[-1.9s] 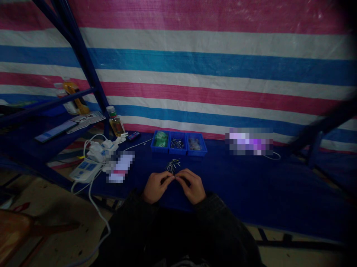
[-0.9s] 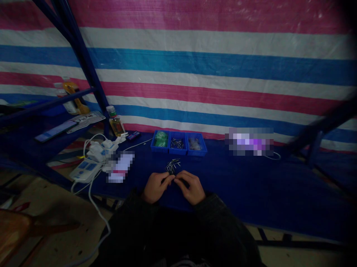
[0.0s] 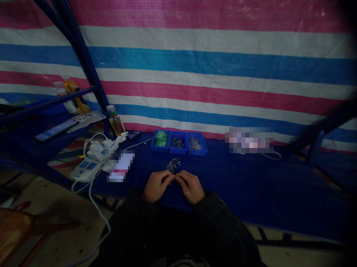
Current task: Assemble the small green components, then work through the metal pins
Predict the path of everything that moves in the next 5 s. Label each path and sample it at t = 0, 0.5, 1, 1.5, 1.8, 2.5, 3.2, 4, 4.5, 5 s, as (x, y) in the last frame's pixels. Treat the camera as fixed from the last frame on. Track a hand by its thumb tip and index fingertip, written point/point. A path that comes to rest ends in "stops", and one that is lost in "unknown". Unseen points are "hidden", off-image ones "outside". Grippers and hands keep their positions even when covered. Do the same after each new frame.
small metal pin: (175, 175) (175, 174) (175, 174) (175, 175) (175, 174) (177, 174) (182, 141) hidden hidden hidden
left hand: (174, 176)/(172, 184) (172, 174)/(171, 182) (173, 175)/(173, 182) (174, 176)/(174, 181) (174, 176)/(174, 180) (173, 175)/(173, 179) (171, 173)/(172, 178) (172, 173)/(173, 178) (172, 174)/(173, 178) (171, 172)/(171, 166)
right hand: (177, 177)/(174, 182) (179, 176)/(175, 177) (179, 176)/(175, 176) (179, 176)/(176, 178) (180, 175)/(176, 176) (183, 172)/(182, 178) (186, 143)/(184, 141) (183, 163)/(180, 164) (181, 164)/(179, 164) (184, 167)/(181, 169)

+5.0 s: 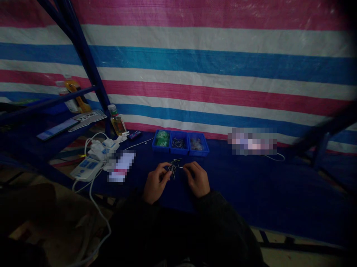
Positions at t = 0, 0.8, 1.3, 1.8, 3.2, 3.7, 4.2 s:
small metal pin: (181, 168) (177, 176) stops
left hand: (172, 172)/(172, 167) (176, 178)/(177, 180) stops
right hand: (185, 168)/(182, 169) (181, 178)/(178, 179) stops

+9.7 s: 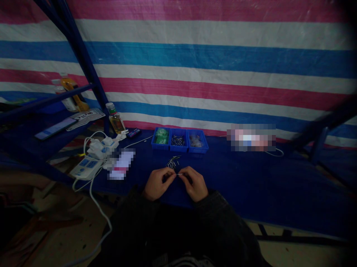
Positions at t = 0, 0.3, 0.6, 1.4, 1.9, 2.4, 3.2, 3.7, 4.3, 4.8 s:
left hand: (175, 175)/(176, 177) (176, 176)/(176, 178) (175, 175)/(176, 177) (175, 174)/(174, 178) (174, 173)/(174, 177) (176, 176)/(176, 178) (176, 175)/(175, 180) (171, 170)/(172, 178) stops
right hand: (181, 175)/(179, 176) (181, 175)/(179, 177) (181, 175)/(179, 176) (181, 175)/(180, 176) (184, 172)/(181, 175) (180, 175)/(178, 179) (183, 173)/(181, 175) (182, 168)/(180, 171) (181, 159)/(181, 160) (181, 163)/(181, 165)

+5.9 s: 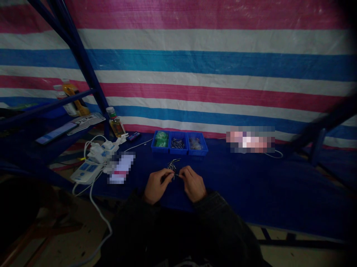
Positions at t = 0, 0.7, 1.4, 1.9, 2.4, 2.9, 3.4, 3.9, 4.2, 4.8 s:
left hand: (173, 175)/(175, 175) (176, 178)/(177, 182) stops

